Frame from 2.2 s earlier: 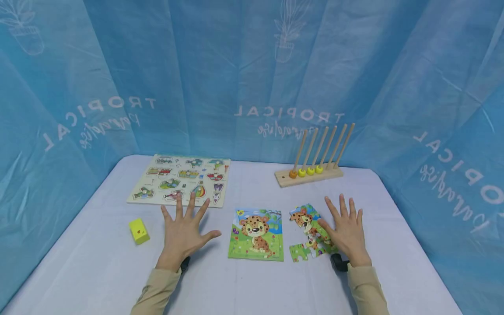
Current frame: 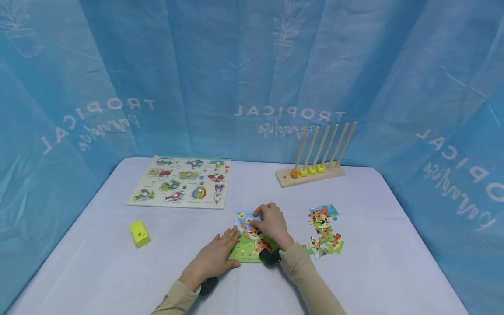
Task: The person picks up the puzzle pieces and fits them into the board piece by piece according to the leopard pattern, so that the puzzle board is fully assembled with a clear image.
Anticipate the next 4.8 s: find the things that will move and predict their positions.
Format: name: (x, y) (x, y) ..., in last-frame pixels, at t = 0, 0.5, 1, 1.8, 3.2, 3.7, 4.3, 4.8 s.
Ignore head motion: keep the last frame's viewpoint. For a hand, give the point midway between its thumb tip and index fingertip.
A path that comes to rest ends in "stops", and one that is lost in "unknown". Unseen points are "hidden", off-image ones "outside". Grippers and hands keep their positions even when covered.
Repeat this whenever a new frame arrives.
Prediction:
leopard forehead puzzle piece: (318, 215) (318, 215) (317, 216) (317, 216) (258, 219) stops
right hand: (247, 218) (253, 205) (308, 210) (312, 210) (254, 215) (255, 215) (264, 207) (331, 211)

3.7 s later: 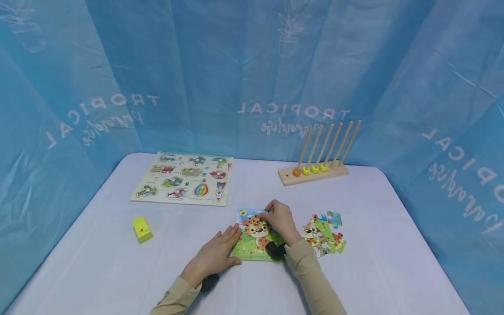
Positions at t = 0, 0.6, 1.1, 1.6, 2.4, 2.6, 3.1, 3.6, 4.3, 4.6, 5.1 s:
blue corner puzzle piece with leaves: (334, 219) (334, 219) (334, 219) (335, 212) (275, 213) (278, 213) stops
green and blue edge puzzle piece: (323, 227) (323, 227) (323, 227) (323, 227) (323, 227) (323, 227) (323, 227) (323, 227) (324, 219) (321, 211) (310, 216)
right hand: (256, 213) (266, 205) (333, 211) (327, 203) (269, 210) (269, 210) (292, 197) (318, 211) (315, 216) (318, 209) (306, 207)

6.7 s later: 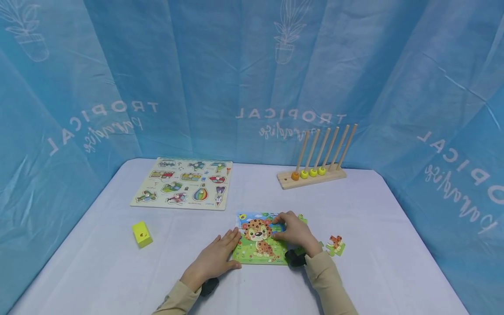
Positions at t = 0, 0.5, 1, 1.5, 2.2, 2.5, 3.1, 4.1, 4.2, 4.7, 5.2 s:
green corner puzzle piece with leopard tail: hidden hidden (304, 218) (283, 231) (279, 245) (278, 252) stops
leopard face puzzle piece: (302, 232) (302, 232) (302, 232) hidden hidden hidden (303, 232) (258, 233) stops
right hand: (267, 230) (283, 214) (295, 215) (279, 223) (269, 240) (281, 224) (294, 231) (254, 227) (254, 226) (254, 225) (251, 230)

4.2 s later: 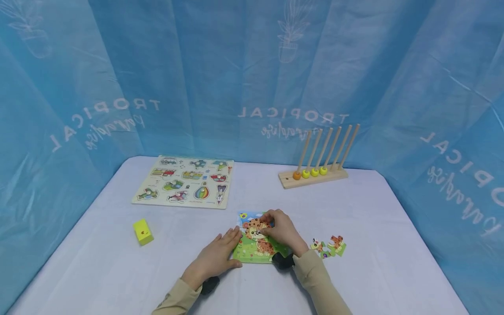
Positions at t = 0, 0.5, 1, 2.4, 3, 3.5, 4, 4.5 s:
leopard body puzzle piece: (337, 244) (337, 244) (337, 244) (338, 244) (342, 244) (307, 228) (261, 246) (262, 249)
right hand: (255, 226) (255, 224) (252, 229) (331, 234) (331, 240) (301, 223) (255, 244) (257, 238)

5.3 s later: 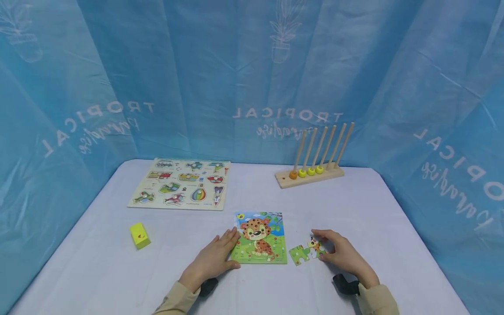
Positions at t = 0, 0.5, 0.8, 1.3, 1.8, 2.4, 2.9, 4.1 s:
leopard cheek puzzle piece with flower: (316, 247) (315, 238) (305, 225) (249, 238) (248, 238) (248, 240) (248, 228) (248, 233)
right hand: (308, 242) (305, 234) (300, 224) (246, 237) (242, 235) (239, 234) (248, 223) (245, 226)

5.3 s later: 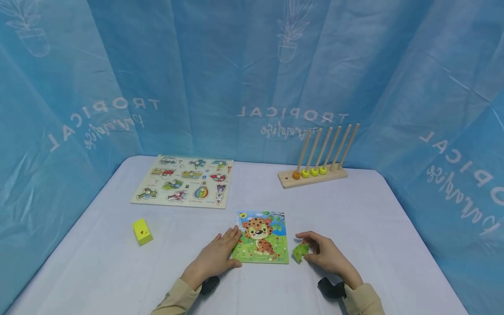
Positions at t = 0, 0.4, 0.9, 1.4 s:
green grass corner puzzle piece: (301, 251) (294, 240) (259, 246) hidden
right hand: (294, 246) (292, 240) (255, 232) unknown

